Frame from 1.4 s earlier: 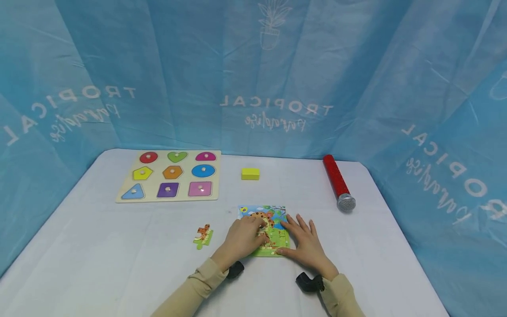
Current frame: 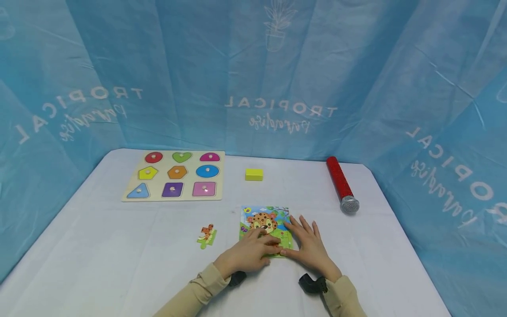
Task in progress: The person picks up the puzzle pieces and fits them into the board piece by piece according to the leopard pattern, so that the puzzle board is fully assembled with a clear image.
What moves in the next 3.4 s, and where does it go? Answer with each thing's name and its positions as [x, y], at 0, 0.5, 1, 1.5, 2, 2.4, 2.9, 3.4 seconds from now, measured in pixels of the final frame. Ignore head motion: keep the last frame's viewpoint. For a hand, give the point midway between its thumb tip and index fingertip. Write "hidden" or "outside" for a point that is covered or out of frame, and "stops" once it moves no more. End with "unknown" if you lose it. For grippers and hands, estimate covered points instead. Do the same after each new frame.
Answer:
jigsaw piece with orange leopard part and green grass: [207, 236] [207, 236] [209, 232] [223, 229] [235, 224] [264, 241] [261, 236] hidden
left hand: [272, 253] [264, 244] [208, 233] [219, 226] [233, 221] [263, 235] [264, 240] unknown

